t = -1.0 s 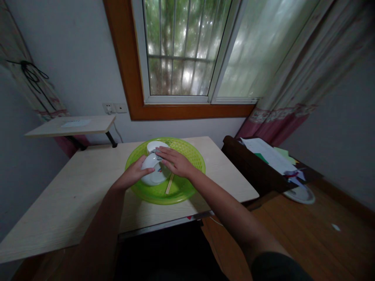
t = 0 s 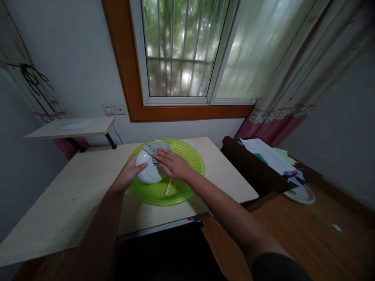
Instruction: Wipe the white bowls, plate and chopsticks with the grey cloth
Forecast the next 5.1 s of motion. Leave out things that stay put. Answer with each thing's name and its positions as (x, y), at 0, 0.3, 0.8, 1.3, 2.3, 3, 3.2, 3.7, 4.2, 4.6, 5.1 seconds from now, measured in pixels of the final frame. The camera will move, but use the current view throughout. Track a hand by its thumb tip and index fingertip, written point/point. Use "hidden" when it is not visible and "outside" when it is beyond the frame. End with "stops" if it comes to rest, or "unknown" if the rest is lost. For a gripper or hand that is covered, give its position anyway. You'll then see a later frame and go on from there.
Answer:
grey cloth: (156, 151) (156, 153) (154, 154) (153, 167) (150, 170) (154, 157) (154, 157) (158, 153) (160, 168) (153, 166) (155, 157)
left hand: (148, 163)/(146, 155) (142, 157)/(139, 156) (142, 157)/(143, 156) (138, 156)/(138, 157) (140, 157)/(140, 157) (141, 157)/(142, 156) (141, 157)/(142, 156) (142, 157)/(143, 155) (141, 158)/(141, 157) (142, 158)/(143, 156) (144, 160)/(146, 155)
right hand: (160, 166)/(153, 156) (159, 167)/(153, 158) (158, 168)/(151, 158) (158, 178)/(151, 172) (158, 179)/(150, 172) (156, 171)/(154, 165) (157, 176)/(152, 171) (157, 168)/(153, 157) (159, 173)/(161, 174) (156, 181)/(146, 169) (158, 168)/(151, 156)

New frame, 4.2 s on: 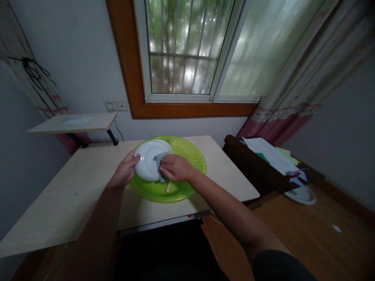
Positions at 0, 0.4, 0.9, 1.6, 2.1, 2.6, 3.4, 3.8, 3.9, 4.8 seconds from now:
white plate: (151, 160) (152, 160) (152, 163) (154, 165) (157, 162) (159, 164) (159, 169) stops
grey cloth: (162, 165) (155, 163) (157, 154) (159, 155) (170, 152) (173, 155) (171, 157) (168, 161) (168, 161) (170, 156)
left hand: (142, 154)/(143, 153) (144, 155)/(145, 152) (146, 156)/(147, 152) (148, 159)/(151, 154) (146, 159)/(149, 154) (152, 162)/(150, 159) (156, 171)/(153, 164) (156, 171)/(154, 164) (156, 172)/(154, 164) (157, 171)/(157, 161)
right hand: (161, 170)/(163, 171) (157, 178)/(147, 166) (159, 165)/(153, 153) (163, 159)/(157, 148) (168, 151)/(167, 146) (170, 150)/(169, 151) (169, 153)/(169, 157) (164, 164)/(166, 154) (164, 165)/(166, 156) (167, 156)/(168, 147)

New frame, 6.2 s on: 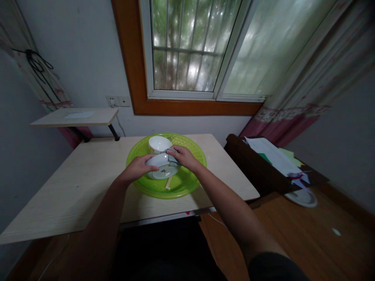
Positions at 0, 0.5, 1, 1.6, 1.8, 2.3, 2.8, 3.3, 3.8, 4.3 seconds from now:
right hand: (167, 152)/(168, 156) (166, 156)/(166, 150) (169, 155)/(168, 152) (167, 159)/(170, 158) (168, 156)/(171, 159) (168, 157)/(170, 159) (167, 162)/(169, 159) (167, 156)/(169, 160) stops

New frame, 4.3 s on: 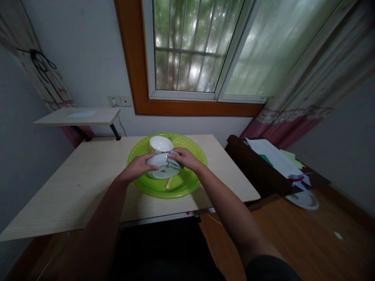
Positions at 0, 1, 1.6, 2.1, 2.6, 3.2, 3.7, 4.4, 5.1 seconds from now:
grey cloth: (174, 161) (165, 159) (166, 161) (179, 151) (171, 150) (170, 152) (166, 151) (170, 148) (178, 164)
right hand: (168, 156)/(171, 159) (157, 161)/(163, 159) (158, 155)/(166, 160) (176, 140)/(179, 148) (163, 161)/(159, 150) (170, 156)/(167, 147) (166, 163)/(158, 152) (160, 160)/(156, 149) (177, 154)/(174, 152)

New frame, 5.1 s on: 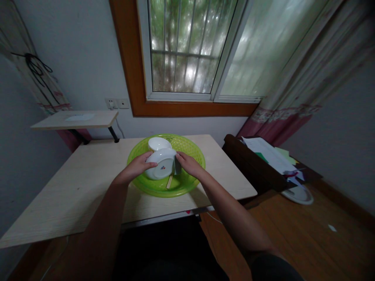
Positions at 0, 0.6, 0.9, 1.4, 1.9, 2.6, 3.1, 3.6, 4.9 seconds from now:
grey cloth: (177, 164) (167, 155) (175, 162) (173, 160) (177, 163) (179, 158) (179, 157) (178, 156) (170, 153)
left hand: (158, 164)/(158, 158) (158, 165)/(158, 159) (158, 164)/(158, 159) (158, 164)/(158, 158) (158, 164)/(157, 159) (158, 164)/(157, 160) (158, 164)/(158, 160) (158, 164)/(157, 160) (153, 159)/(151, 155)
right hand: (176, 154)/(173, 153) (165, 156)/(164, 148) (173, 153)/(171, 151) (171, 154)/(170, 149) (175, 155)/(172, 151) (175, 156)/(174, 152) (174, 157)/(174, 151) (174, 156)/(174, 151) (166, 159)/(166, 147)

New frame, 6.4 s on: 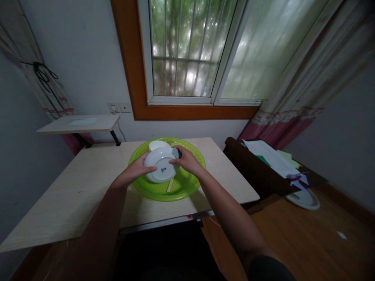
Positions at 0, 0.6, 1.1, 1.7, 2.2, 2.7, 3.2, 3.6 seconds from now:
white plate: (161, 165) (155, 163) (155, 158) (154, 164) (156, 164) (155, 164) (156, 163) (158, 162)
grey cloth: (177, 154) (169, 149) (174, 155) (168, 147) (166, 149) (163, 151) (168, 150) (175, 150)
left hand: (157, 168)/(155, 156) (155, 165)/(153, 153) (153, 162)/(149, 150) (155, 166)/(153, 154) (157, 167)/(153, 159) (157, 167)/(153, 158) (156, 166)/(152, 157) (155, 165)/(152, 155)
right hand: (170, 162)/(171, 148) (163, 159)/(155, 146) (166, 159)/(170, 146) (154, 162)/(153, 149) (160, 156)/(158, 147) (156, 160)/(156, 149) (163, 156)/(164, 144) (170, 152)/(171, 145)

